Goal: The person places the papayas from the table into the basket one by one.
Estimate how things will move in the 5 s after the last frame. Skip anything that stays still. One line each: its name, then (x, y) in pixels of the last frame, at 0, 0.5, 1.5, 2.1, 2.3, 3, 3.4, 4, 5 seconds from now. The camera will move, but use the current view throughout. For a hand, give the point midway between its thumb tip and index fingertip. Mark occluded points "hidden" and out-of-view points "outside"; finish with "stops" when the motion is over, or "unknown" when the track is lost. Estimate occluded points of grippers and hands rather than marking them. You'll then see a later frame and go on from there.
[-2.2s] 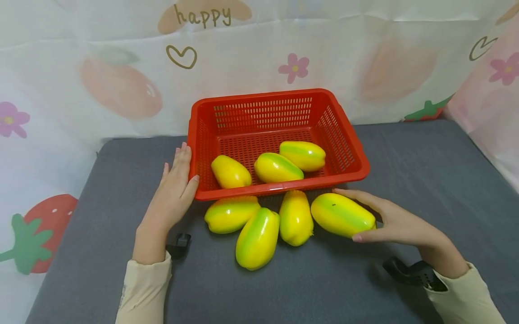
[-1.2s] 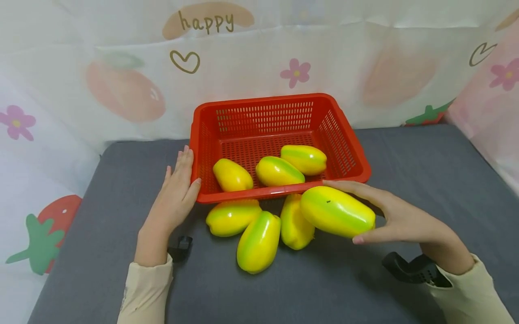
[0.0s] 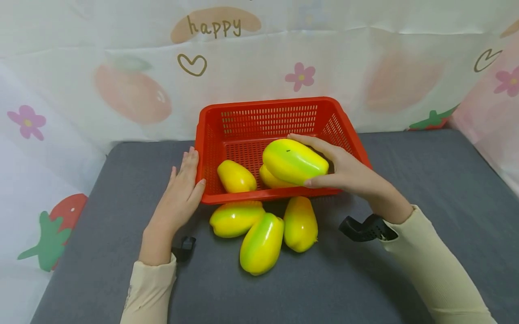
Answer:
yellow-green papaya with a dark spot: (295, 162) (279, 142) (259, 147) (254, 154) (254, 152) (262, 152) (262, 158) stops
right hand: (290, 160) (275, 139) (252, 144) (248, 150) (249, 149) (257, 144) (257, 139) (257, 146) (288, 185)

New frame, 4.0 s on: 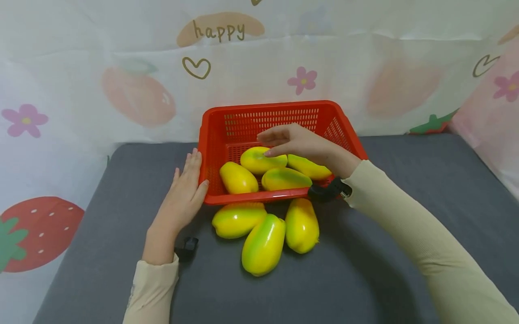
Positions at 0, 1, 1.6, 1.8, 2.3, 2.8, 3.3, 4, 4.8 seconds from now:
yellow-green papaya: (302, 226) (302, 226) (302, 226) (302, 226) (303, 224) (307, 224) (311, 222) (313, 220) (315, 218)
right hand: (259, 147) (289, 186) (300, 217) (302, 218) (301, 214) (301, 213) (302, 212) (305, 211) (306, 209)

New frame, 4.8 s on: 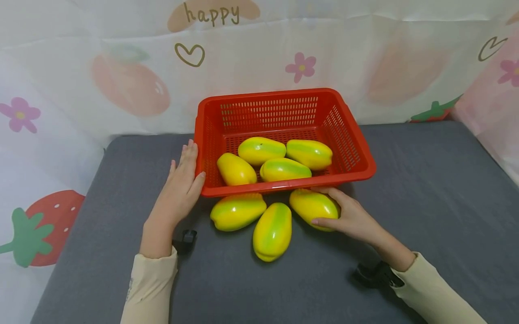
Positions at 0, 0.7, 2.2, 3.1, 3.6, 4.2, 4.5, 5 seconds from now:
yellow-green papaya: (315, 210) (314, 208) (317, 211) (320, 212) (319, 202) (312, 177) (309, 165) (314, 147)
right hand: (305, 201) (305, 203) (306, 206) (309, 207) (308, 198) (302, 174) (300, 161) (304, 142)

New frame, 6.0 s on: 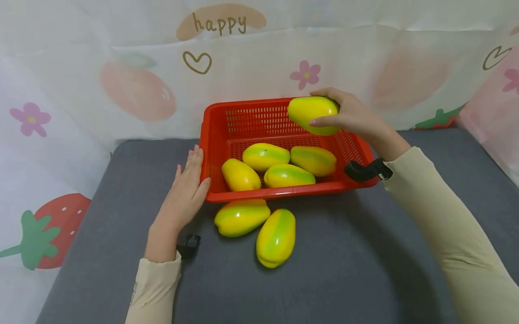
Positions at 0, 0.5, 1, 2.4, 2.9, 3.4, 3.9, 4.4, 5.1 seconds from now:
yellow-green papaya: (315, 115) (308, 115) (306, 127) (306, 133) stops
right hand: (303, 112) (295, 116) (293, 127) (296, 126) (296, 145) (300, 189) (302, 215) (295, 223) (285, 224)

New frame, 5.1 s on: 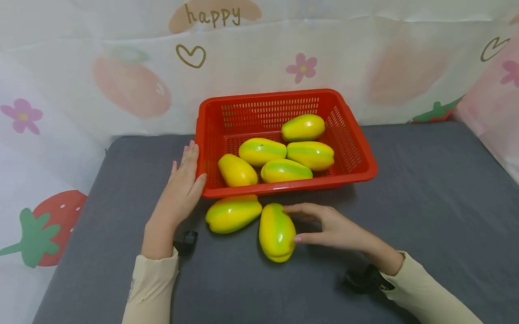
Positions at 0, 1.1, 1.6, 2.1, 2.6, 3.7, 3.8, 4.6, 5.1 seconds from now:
yellow papaya with a green stripe: (277, 232) (285, 225) (286, 224) (289, 223) (290, 227) (297, 222) (297, 221) (291, 183) (281, 156)
right hand: (283, 220) (279, 216) (280, 218) (282, 217) (283, 220) (292, 217) (292, 216) (285, 182) (275, 156)

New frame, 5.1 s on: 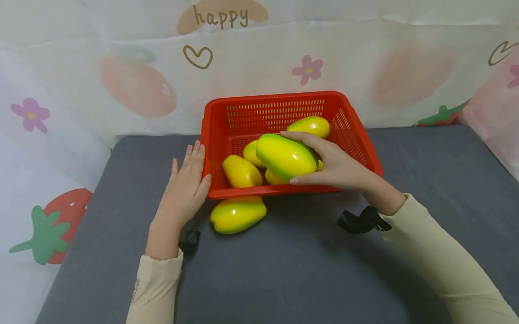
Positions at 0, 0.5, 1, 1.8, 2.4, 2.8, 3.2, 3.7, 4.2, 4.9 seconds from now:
yellow papaya with a green stripe: (287, 157) (283, 133) (281, 114) (270, 114) (270, 125) (272, 127) (267, 130) stops
right hand: (281, 158) (278, 135) (274, 116) (266, 118) (266, 128) (268, 131) (274, 126) (276, 126) (281, 149) (279, 206)

